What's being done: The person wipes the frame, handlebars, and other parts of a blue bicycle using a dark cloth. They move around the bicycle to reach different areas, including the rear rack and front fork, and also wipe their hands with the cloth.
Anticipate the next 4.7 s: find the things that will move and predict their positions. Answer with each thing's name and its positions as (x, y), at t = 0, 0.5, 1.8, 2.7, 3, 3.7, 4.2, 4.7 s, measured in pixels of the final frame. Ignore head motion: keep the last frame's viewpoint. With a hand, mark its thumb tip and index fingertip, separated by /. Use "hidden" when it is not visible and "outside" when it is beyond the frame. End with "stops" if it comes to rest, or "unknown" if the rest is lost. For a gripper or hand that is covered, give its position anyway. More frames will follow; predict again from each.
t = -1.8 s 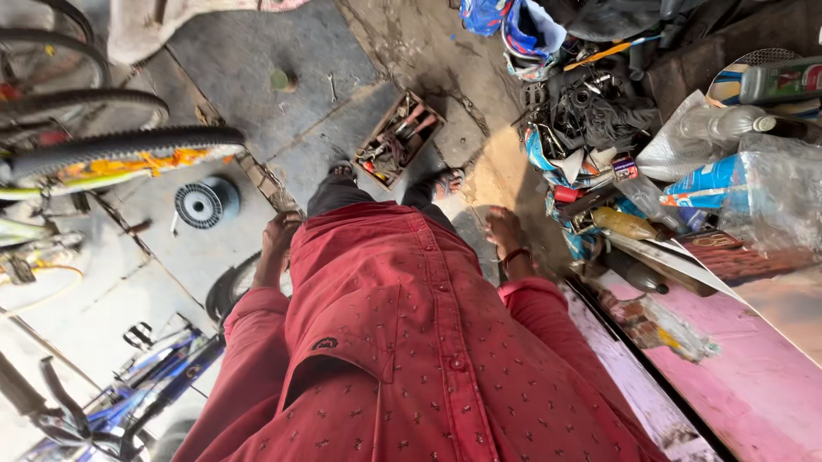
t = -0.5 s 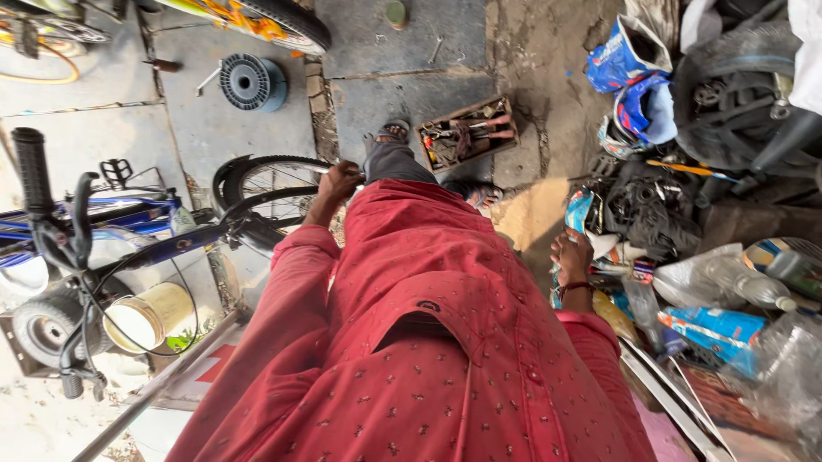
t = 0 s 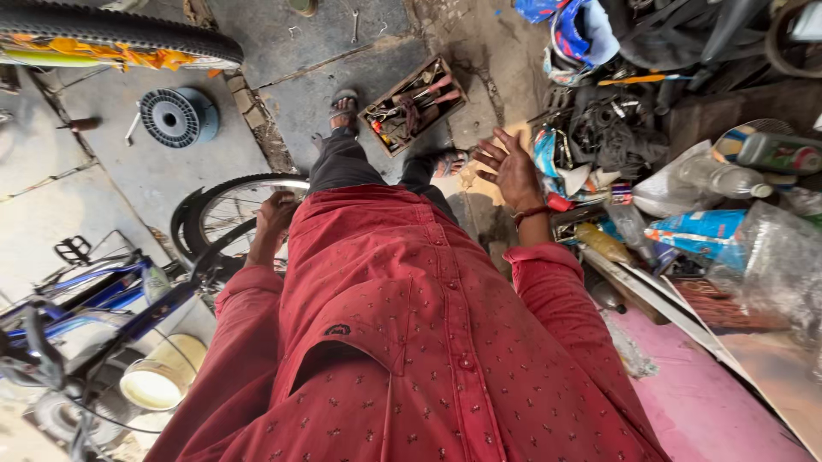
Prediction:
dark brown cloth: hidden hidden (596, 36) (344, 40) (307, 35) (356, 27) (364, 25) (371, 67)
left hand: (304, 198)/(296, 189) (223, 159)/(217, 145) (280, 142)/(272, 129) (345, 10)/(346, 20) outside outside/(379, 17) outside (413, 97)/(415, 80)
right hand: (511, 147)/(497, 133) (439, 162)/(447, 158) (568, 80)/(569, 57) (371, 41)/(316, 19) (324, 164)/(299, 57) (347, 30)/outside outside/(366, 5) outside

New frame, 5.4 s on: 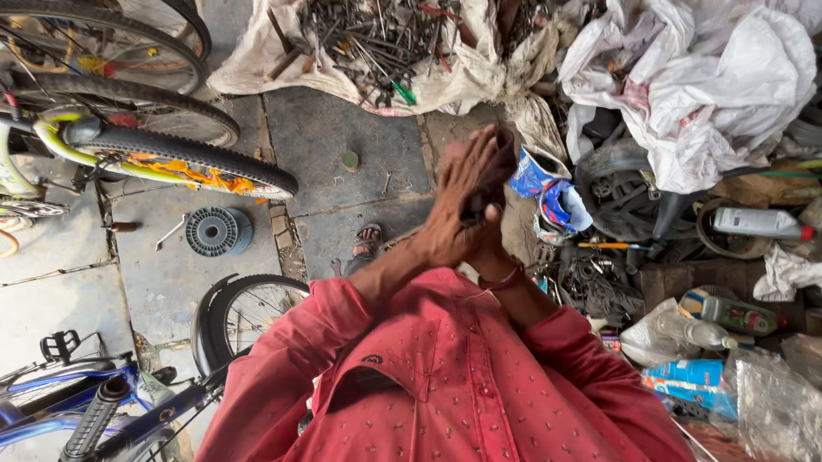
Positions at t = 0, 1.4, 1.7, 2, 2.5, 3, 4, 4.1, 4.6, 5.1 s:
dark brown cloth: (485, 186) (504, 188) (505, 195) (464, 167) (484, 225) (488, 209) (440, 191) (396, 213) (431, 218) (445, 191)
left hand: (504, 191)/(493, 127) (506, 220)/(490, 194) (492, 185)/(491, 183) (496, 145)/(494, 131) (461, 197)/(466, 177) (353, 159)/(429, 142) (343, 126)/(406, 92) (354, 127)/(399, 87) (324, 121)/(421, 84) (395, 131)/(482, 130)
right hand: (509, 173)/(496, 127) (518, 183)/(488, 150) (476, 194)/(471, 155) (475, 199)/(479, 165) (504, 216)/(500, 201) (488, 228)/(493, 193) (427, 169)/(441, 153) (379, 213)/(408, 179) (412, 235)/(417, 221) (437, 148)/(458, 127)

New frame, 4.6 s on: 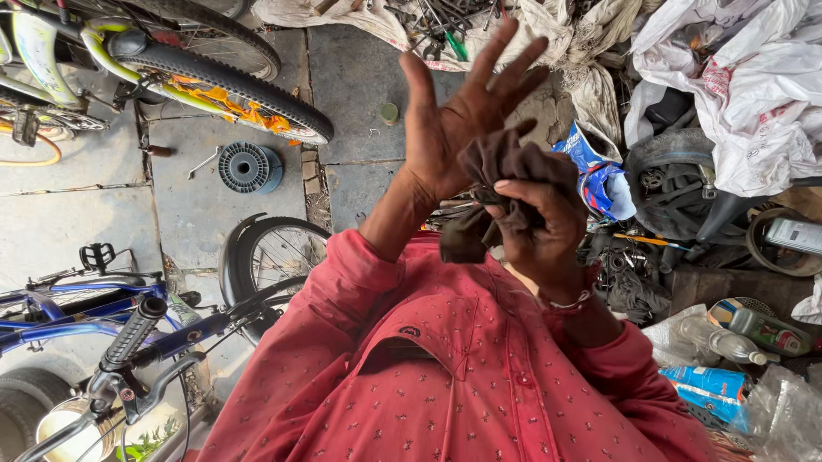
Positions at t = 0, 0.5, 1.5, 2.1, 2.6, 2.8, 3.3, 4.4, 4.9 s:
dark brown cloth: (503, 186) (524, 158) (589, 213) (573, 135) (490, 198) (504, 200) (441, 88) outside outside
left hand: (401, 62)/(514, 33) (473, 84)/(567, 96) (395, 76)/(514, 51) (454, 128)/(536, 134) (497, 162)/(500, 155) (497, 175)/(486, 152) (452, 90)/(451, 93) outside outside
right hand: (478, 202)/(489, 187) (525, 108)/(556, 87) (599, 209)/(624, 181) (622, 74)/(633, 57) (493, 180)/(491, 171) (530, 154)/(506, 164) (471, 70)/(426, 88) outside outside

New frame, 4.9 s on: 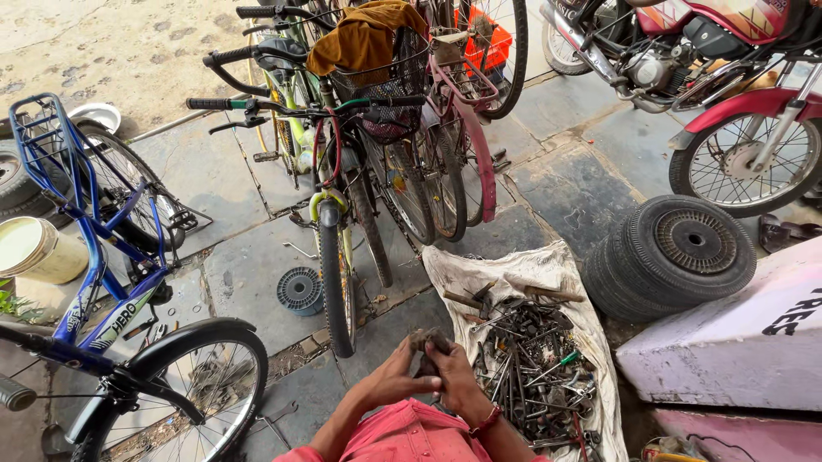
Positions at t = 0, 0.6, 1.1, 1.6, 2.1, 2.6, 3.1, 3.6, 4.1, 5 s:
dark brown cloth: (430, 353) (323, 395) (298, 375) (335, 381) (259, 384) (257, 389) (272, 395) (310, 411) (321, 374) (321, 396)
left hand: (433, 382)/(421, 328) (323, 357)/(328, 366) (282, 355)/(310, 355) (346, 374)/(346, 363) (228, 377)/(264, 360) (222, 390)/(261, 365) (261, 401)/(278, 376) (316, 390)/(319, 380) (323, 387)/(315, 369) (290, 386)/(318, 381)
right hand: (432, 344)/(424, 345) (325, 376)/(304, 372) (304, 421)/(317, 346) (322, 342)/(363, 307) (375, 296)/(316, 312) (321, 379)/(289, 355) (300, 404)/(302, 337) (310, 414)/(269, 416) (317, 434)/(305, 401) (316, 348)/(305, 330)

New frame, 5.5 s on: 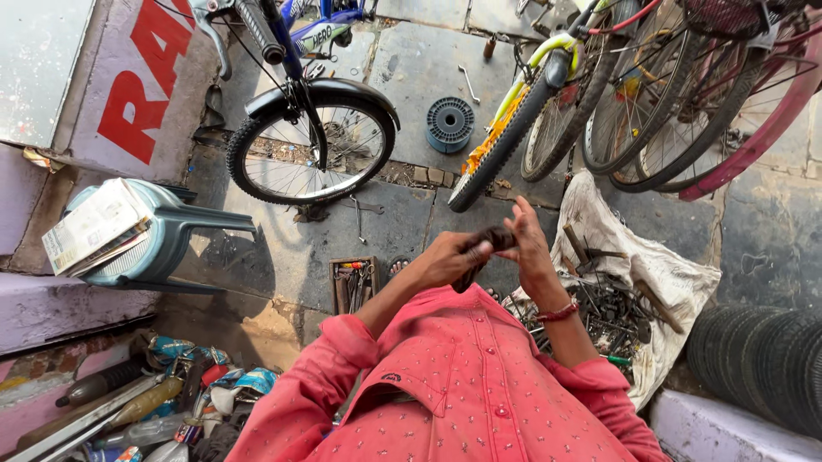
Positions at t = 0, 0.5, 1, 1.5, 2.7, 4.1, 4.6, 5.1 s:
dark brown cloth: (482, 250) (533, 250) (524, 261) (522, 259) (391, 213) (404, 164) (460, 175) (385, 180)
left hand: (491, 246)/(487, 252) (477, 239)/(466, 210) (450, 255)/(444, 246) (371, 315)/(364, 320) (340, 291)/(341, 295) (369, 200)/(390, 186) (401, 160)/(387, 152) (386, 172)/(340, 173)
right hand: (524, 218)/(518, 199) (540, 228)/(535, 221) (546, 234)/(536, 238) (535, 237)/(524, 235) (391, 205)/(385, 204) (419, 170)/(395, 158) (421, 169)/(432, 183) (398, 183)/(384, 173)

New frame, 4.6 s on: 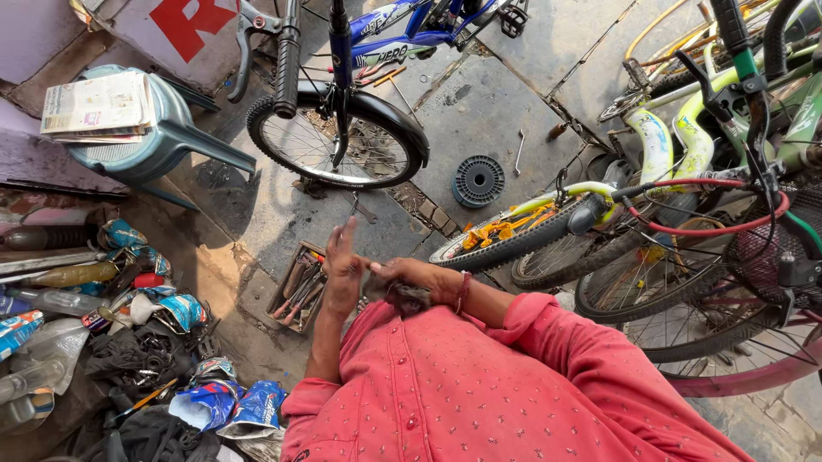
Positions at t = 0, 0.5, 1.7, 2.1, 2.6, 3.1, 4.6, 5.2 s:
dark brown cloth: (406, 295) (335, 259) (389, 283) (352, 297) (332, 302) (358, 291) (433, 286) (481, 129)
left hand: (355, 257)/(356, 230) (343, 251)/(297, 231) (306, 288)/(302, 257) (336, 264)/(348, 273) (305, 285)/(336, 278) (340, 301)/(344, 277) (285, 321)/(292, 319) (289, 212)/(297, 209)
right hand: (373, 270)/(376, 287) (345, 271)/(340, 250) (374, 283)/(372, 283) (346, 285)/(328, 289) (346, 329)/(328, 280) (360, 294)/(344, 268) (430, 254)/(430, 260) (486, 126)/(489, 115)

